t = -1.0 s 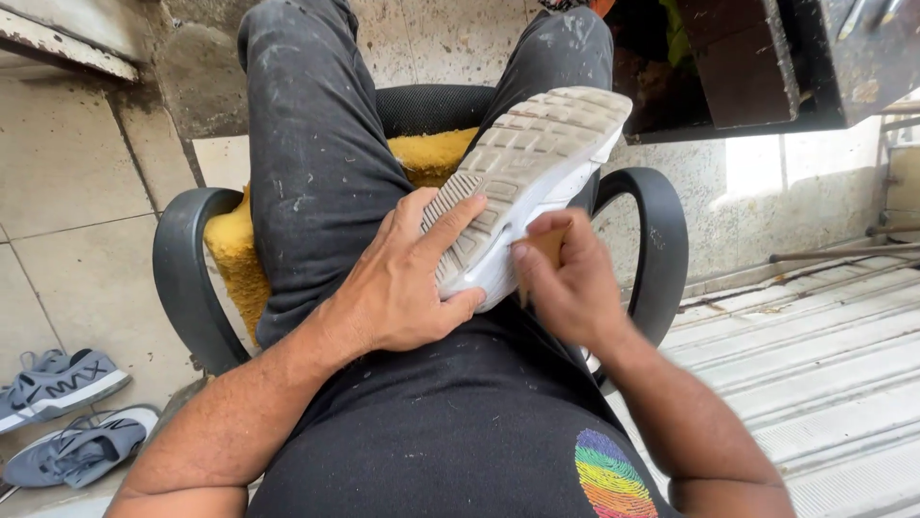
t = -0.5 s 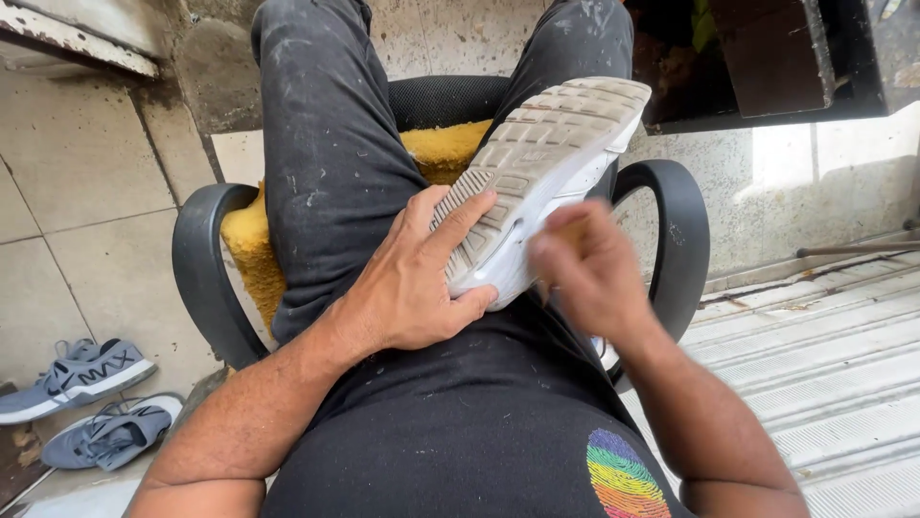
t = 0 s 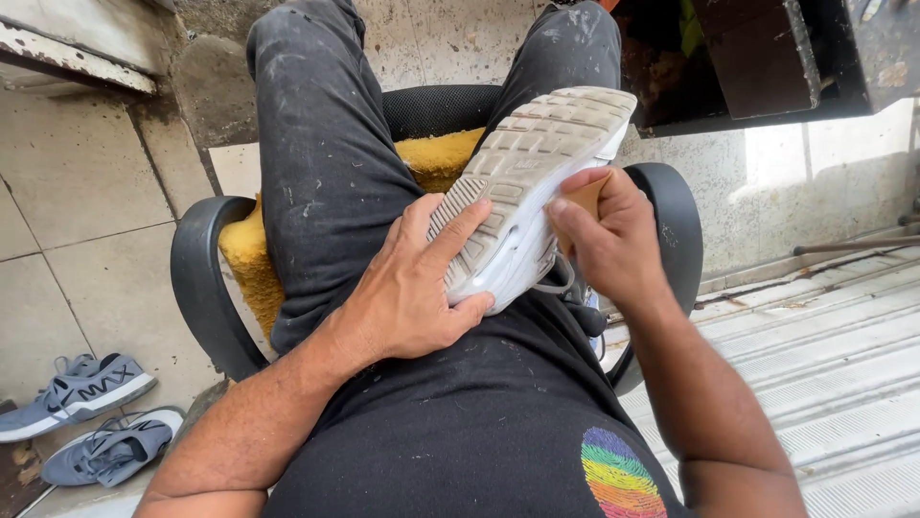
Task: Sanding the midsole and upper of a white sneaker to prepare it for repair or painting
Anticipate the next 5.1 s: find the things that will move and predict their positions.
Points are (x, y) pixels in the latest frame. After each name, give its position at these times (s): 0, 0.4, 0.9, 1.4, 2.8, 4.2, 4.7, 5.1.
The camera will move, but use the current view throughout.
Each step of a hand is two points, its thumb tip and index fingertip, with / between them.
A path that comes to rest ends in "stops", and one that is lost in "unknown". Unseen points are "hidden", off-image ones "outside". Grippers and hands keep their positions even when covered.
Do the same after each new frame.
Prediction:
white sneaker: (526, 193) (530, 193) (528, 193) (529, 193) (529, 192) (521, 166) (511, 135) (509, 136)
tan piece of sandpaper: (581, 203) (547, 257) (575, 215) (565, 238) (625, 186) hidden (550, 172) (534, 187)
left hand: (487, 303)/(488, 200) (485, 307)/(487, 200) (486, 306)/(488, 200) (488, 312)/(487, 210) (483, 309)/(484, 206) (485, 272)/(477, 178) (476, 261)/(483, 159) (479, 260)/(481, 159)
right hand: (557, 204)/(562, 190) (524, 269)/(522, 251) (570, 209)/(593, 175) (540, 236)/(560, 232) (615, 188)/(640, 163) (577, 226)/(574, 213) (544, 158)/(564, 145) (530, 171)/(549, 159)

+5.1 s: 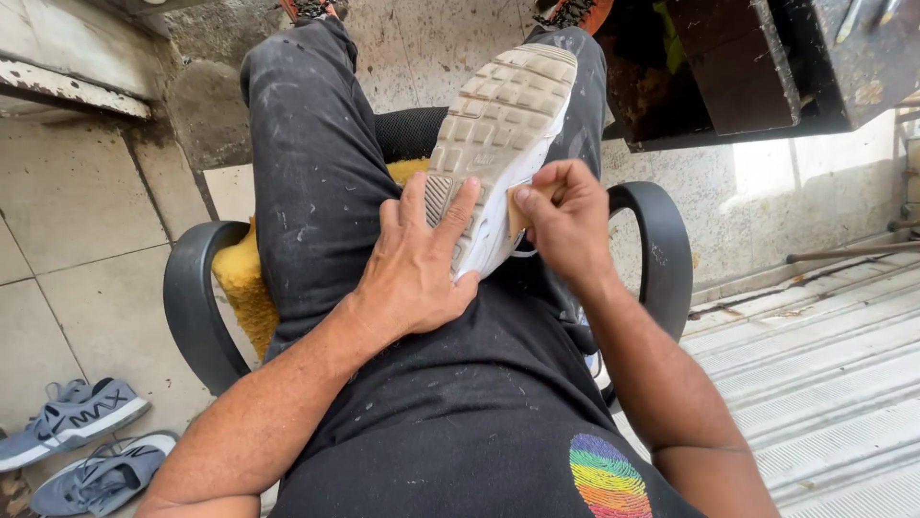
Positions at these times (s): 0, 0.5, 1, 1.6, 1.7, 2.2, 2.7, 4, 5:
white sneaker: (497, 158) (497, 154) (496, 159) (499, 155) (496, 157) (495, 157) (463, 169) (458, 162) (399, 206)
tan piece of sandpaper: (523, 206) (523, 199) (525, 201) (528, 192) (524, 200) (533, 185) (635, 144) outside (476, 106)
left hand: (471, 280)/(470, 181) (468, 278)/(471, 179) (470, 278)/(472, 180) (471, 281)/(471, 183) (471, 280)/(471, 182) (470, 281)/(470, 183) (411, 245)/(420, 147) (469, 150)/(453, 78) (403, 144)/(378, 68)
right hand: (520, 190)/(537, 178) (521, 182)/(534, 174) (521, 186)/(536, 176) (530, 176)/(544, 166) (522, 187)/(535, 173) (532, 166)/(546, 156) (621, 160)/(672, 106) (598, 12)/outside (458, 129)/(469, 131)

